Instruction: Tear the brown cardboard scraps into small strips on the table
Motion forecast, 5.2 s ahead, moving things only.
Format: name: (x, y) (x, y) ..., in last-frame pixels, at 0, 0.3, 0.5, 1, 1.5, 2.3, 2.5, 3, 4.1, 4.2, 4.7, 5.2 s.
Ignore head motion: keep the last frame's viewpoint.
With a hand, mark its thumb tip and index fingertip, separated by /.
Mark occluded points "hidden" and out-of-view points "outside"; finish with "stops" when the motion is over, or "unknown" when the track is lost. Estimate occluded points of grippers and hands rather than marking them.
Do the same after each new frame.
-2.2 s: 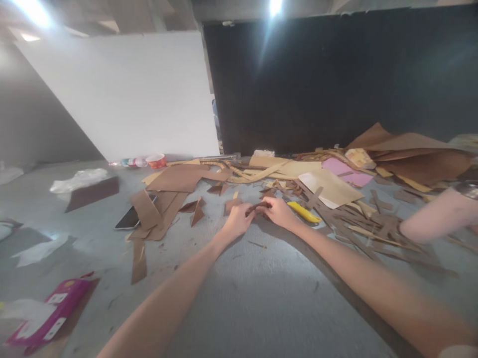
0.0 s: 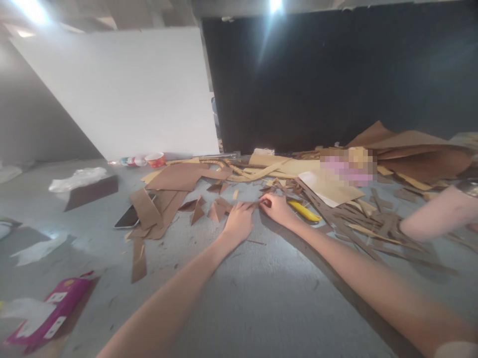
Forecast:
right hand: (262, 204)/(260, 204) (263, 204)/(257, 205) (264, 204)/(258, 205) (265, 204)/(257, 208) (265, 206)/(262, 214) (265, 206)/(258, 210) (265, 207)/(258, 211) (265, 208)/(258, 211) (262, 211)/(262, 215) (262, 211)/(261, 215) (261, 210)/(255, 207) (263, 212)/(264, 219)

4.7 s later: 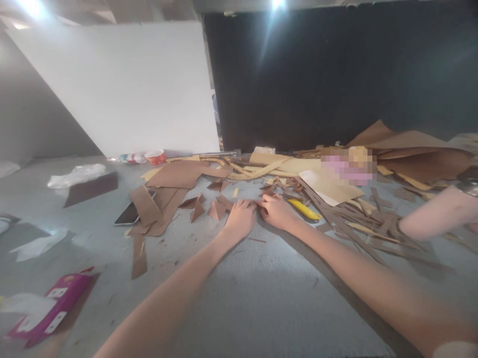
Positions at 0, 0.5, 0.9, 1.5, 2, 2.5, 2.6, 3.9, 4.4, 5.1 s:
right hand: (261, 208)/(255, 205) (263, 211)/(264, 217) (263, 210)/(260, 217) (267, 201)/(259, 203) (266, 201)/(261, 202) (265, 202)/(262, 203) (265, 202)/(262, 203) (265, 203)/(255, 203) (264, 206)/(253, 206) (263, 206)/(253, 206)

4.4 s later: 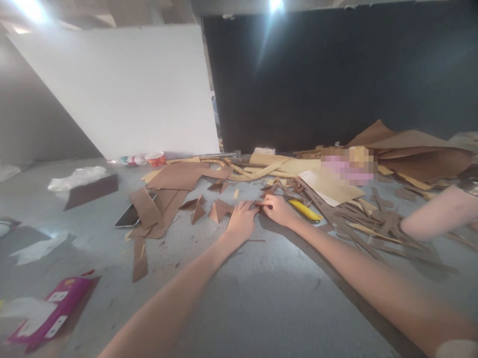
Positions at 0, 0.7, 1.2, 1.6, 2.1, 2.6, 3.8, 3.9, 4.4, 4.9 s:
left hand: (249, 217)/(260, 212) (249, 217)/(261, 212) (249, 217)/(258, 210) (246, 217)/(256, 214) (247, 216)/(256, 214) (248, 216)/(257, 215) (242, 213)/(252, 201) (243, 212)/(253, 202) (257, 205)/(258, 205) (252, 205)/(252, 199)
right hand: (264, 207)/(254, 207) (264, 208)/(253, 207) (262, 208)/(254, 205) (261, 209)/(255, 206) (256, 212)/(257, 213) (255, 213)/(258, 215) (258, 208)/(259, 212) (258, 206)/(259, 210) (259, 200)/(263, 205) (259, 196)/(259, 204)

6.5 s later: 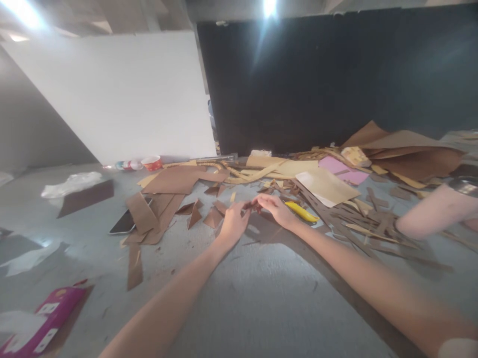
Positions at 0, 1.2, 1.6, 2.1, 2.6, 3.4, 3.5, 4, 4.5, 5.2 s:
left hand: (249, 209)/(253, 206) (250, 203)/(250, 208) (251, 207)/(249, 214) (250, 208)/(250, 210) (246, 212)/(253, 212) (251, 218)/(259, 212) (250, 219)/(259, 213) (250, 219)/(260, 213) (248, 222)/(260, 214) (244, 219)/(254, 213)
right hand: (255, 201)/(253, 207) (255, 201)/(257, 208) (255, 203)/(257, 209) (255, 203)/(253, 205) (256, 198)/(260, 214) (257, 205)/(262, 208) (257, 206)/(262, 208) (258, 208)/(261, 211) (264, 213)/(264, 217) (253, 216)/(256, 215)

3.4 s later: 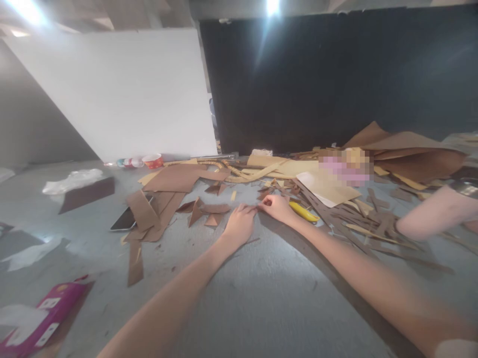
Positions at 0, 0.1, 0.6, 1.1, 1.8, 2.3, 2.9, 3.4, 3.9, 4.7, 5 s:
right hand: (257, 204)/(262, 207) (257, 205)/(262, 207) (259, 207)/(261, 210) (264, 212)/(265, 217) (253, 215)/(256, 215) (256, 210)/(258, 216) (260, 212)/(258, 212) (257, 208)/(258, 212) (256, 209)/(256, 211) (258, 208)/(256, 208) (258, 206)/(258, 207)

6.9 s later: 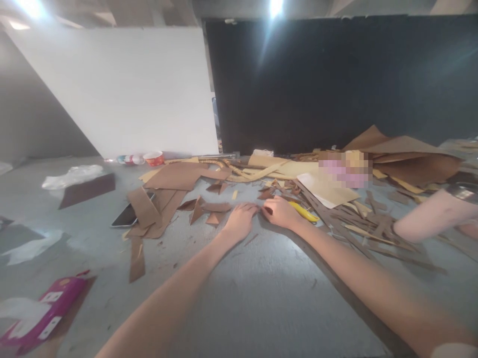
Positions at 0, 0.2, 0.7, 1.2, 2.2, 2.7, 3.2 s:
left hand: (248, 216)/(260, 212) (248, 215)/(258, 212) (252, 210)/(255, 213) (251, 205)/(252, 209) (254, 206)/(254, 213) stops
right hand: (262, 208)/(267, 215) (260, 210)/(263, 215) (256, 207)/(257, 211) (253, 208)/(261, 215) stops

